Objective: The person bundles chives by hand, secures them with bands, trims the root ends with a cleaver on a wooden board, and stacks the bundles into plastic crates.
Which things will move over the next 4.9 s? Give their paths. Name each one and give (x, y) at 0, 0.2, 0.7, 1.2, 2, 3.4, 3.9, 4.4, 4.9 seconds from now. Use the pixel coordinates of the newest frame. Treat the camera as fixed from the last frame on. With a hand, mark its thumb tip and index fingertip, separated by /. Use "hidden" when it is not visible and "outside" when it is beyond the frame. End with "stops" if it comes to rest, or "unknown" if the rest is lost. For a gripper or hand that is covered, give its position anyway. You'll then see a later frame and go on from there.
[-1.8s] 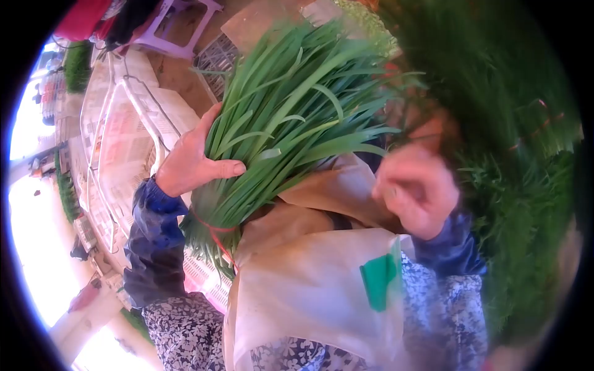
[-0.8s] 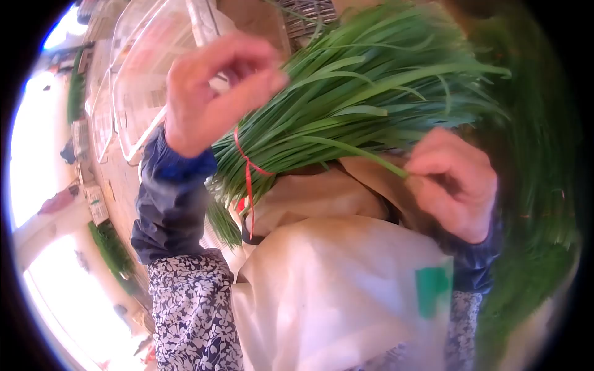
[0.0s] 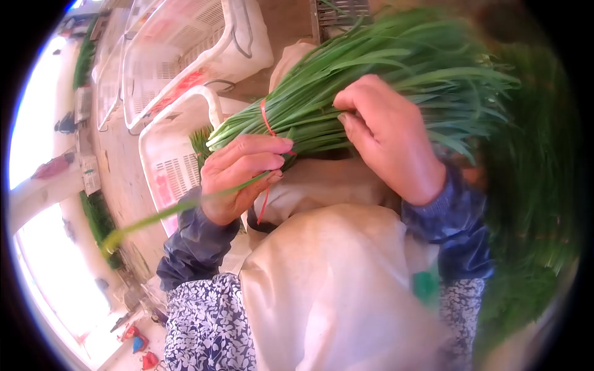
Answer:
chive bundle tied with red band: (353, 93) (344, 91) (350, 91) (452, 116) (428, 103) stops
single chive leaf with yellowed tip: (200, 200) (190, 218) (142, 59) hidden hidden hidden hidden hidden hidden
left hand: (280, 172)/(276, 161) (261, 202)/(256, 194) (145, 93)/(180, 59) (439, 75)/(448, 26) (408, 100)/(428, 72) (404, 75)/(429, 77) (414, 109)/(417, 85) (406, 118)/(410, 84) (404, 117)/(407, 84)
right hand: (347, 117)/(342, 104) (329, 119)/(333, 101) (325, 120)/(335, 116) (484, 177)/(485, 180) (449, 110)/(454, 101) (472, 109)/(483, 97) (474, 113)/(482, 95) (475, 114)/(480, 102) (455, 161)/(460, 142)

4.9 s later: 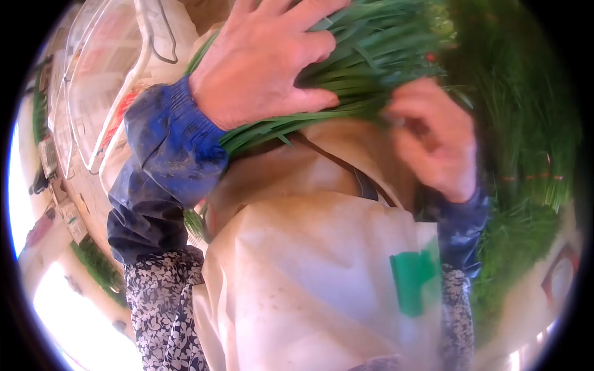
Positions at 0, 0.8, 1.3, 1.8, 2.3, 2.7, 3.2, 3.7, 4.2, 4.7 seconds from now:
chive bundle tied with red band: (343, 70) (291, 59) (261, 60) (233, 69) (218, 73) (269, 50) (315, 47) (283, 34) (261, 24) (263, 24)
single chive leaf with yellowed tip: hidden (308, 109) (265, 151) (220, 189) (249, 164) (463, 136) hidden hidden hidden hidden
left hand: (317, 96)/(309, 57) (250, 102)/(267, 66) (239, 137)/(241, 122) (219, 153)/(201, 142) (218, 147)/(182, 88) (205, 154)/(178, 76) (290, 69)/outside (230, 26)/outside (199, 32)/outside (216, 22)/outside
right hand: (395, 131)/(394, 109) (349, 125)/(345, 114) (299, 150)/(289, 146) (225, 126)/(212, 112) (206, 133)/(194, 128) (285, 125)/(274, 111) (348, 128)/(342, 106) (292, 135)/(281, 95) (276, 137)/(274, 72) (281, 137)/(277, 66)

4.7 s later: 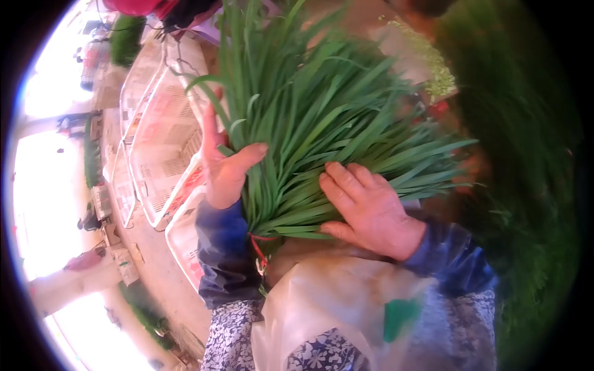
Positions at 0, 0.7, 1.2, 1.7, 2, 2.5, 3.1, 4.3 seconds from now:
chive bundle tied with red band: (302, 144) (314, 167) (318, 136) (338, 148) (338, 154) (347, 152) (362, 152) (315, 182)
left hand: (265, 145)/(222, 88) (258, 229)/(234, 153) (263, 217)/(241, 148) (288, 209)/(271, 116) (294, 201)/(278, 118) (298, 230)/(296, 170) (303, 226)/(306, 154) (283, 212)/(270, 177)
right hand: (329, 232)/(319, 176) (332, 244)/(323, 183) (369, 168)/(362, 134) (449, 202)/(452, 175) (399, 211)/(401, 192) (383, 186)/(381, 175) (425, 157)/(422, 156) (397, 174)/(395, 159)

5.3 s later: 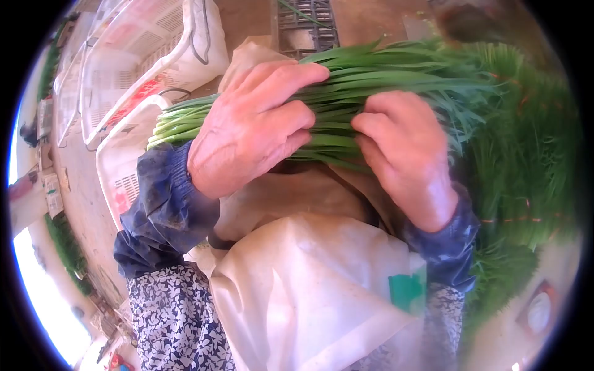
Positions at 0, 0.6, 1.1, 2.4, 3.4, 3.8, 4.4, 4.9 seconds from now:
chive bundle tied with red band: (334, 107) (310, 110) (297, 114) (342, 117) (338, 107) (354, 105) (382, 117) (369, 119)
left hand: (296, 137)/(298, 119) (238, 148)/(242, 121) (237, 150)/(240, 136) (249, 148)/(254, 98) (257, 158)/(266, 142) (247, 169)/(242, 165) (419, 16)/outside (328, 52)/(309, 40)
right hand: (371, 135)/(365, 122) (366, 135)/(362, 125) (328, 137)/(319, 125) (415, 208)/(416, 188) (305, 167)/(306, 161) (321, 121)/(326, 115) (365, 156)/(373, 152) (407, 137)/(414, 134)

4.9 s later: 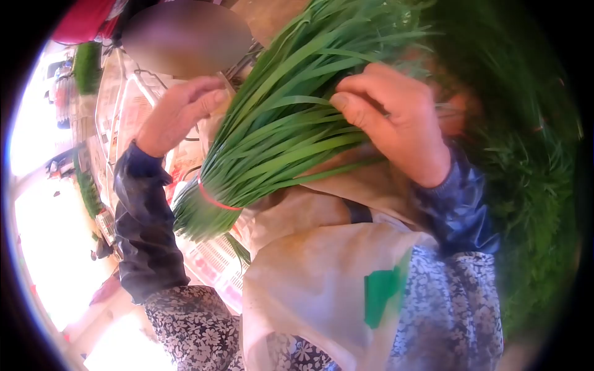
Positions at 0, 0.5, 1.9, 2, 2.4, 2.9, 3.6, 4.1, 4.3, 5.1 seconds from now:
chive bundle tied with red band: (288, 125) (280, 122) (301, 120) (301, 123) (299, 118) (301, 119) (284, 124) (276, 130) (279, 131) (271, 152)
left hand: (224, 96)/(221, 87) (242, 155)/(246, 96) (296, 195)/(306, 158) (296, 196)/(306, 161) (296, 191)/(308, 161) (251, 146)/(231, 64) (239, 86)/(220, 28) (260, 99)/(227, 37) (280, 152)/(250, 61) (249, 147)/(215, 64)
right hand: (340, 112)/(346, 102) (321, 108)/(325, 98) (346, 83)/(332, 68) (342, 90)/(331, 77) (338, 93)/(335, 85) (378, 152)/(384, 139) (334, 203)/(323, 157) (298, 137)/(295, 127) (301, 129)/(298, 126) (293, 147)/(277, 129)

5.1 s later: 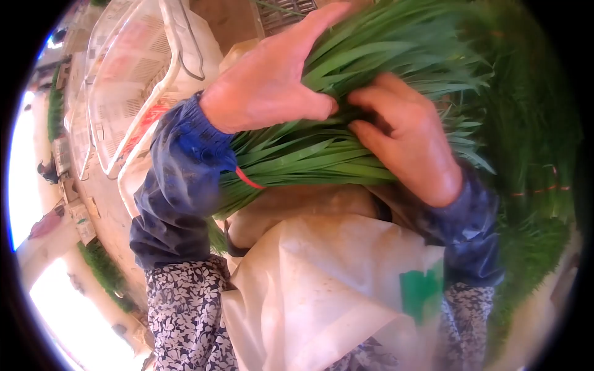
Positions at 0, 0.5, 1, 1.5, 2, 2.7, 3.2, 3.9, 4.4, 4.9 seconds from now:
chive bundle tied with red band: (339, 121) (338, 122) (339, 125) (331, 123) (330, 124) (324, 118) (320, 124) (379, 102) (361, 96) (351, 94)
left hand: (327, 102)/outside (317, 102)/(341, 6) (321, 113)/(347, 10) (319, 104)/(344, 9) (317, 100)/(332, 17) (318, 98)/(349, 18) (319, 98)/outside (325, 86)/(334, 2) (316, 78)/(322, 2) (315, 78)/(317, 5)
right hand: (361, 125)/(356, 100) (358, 124)/(357, 103) (356, 125)/(360, 107) (346, 121)/(353, 101) (336, 113)/(341, 105) (338, 112)/(338, 102) (332, 127)/(336, 122) (285, 207)/(288, 195) (498, 134)/(500, 132) (435, 65)/(444, 56)

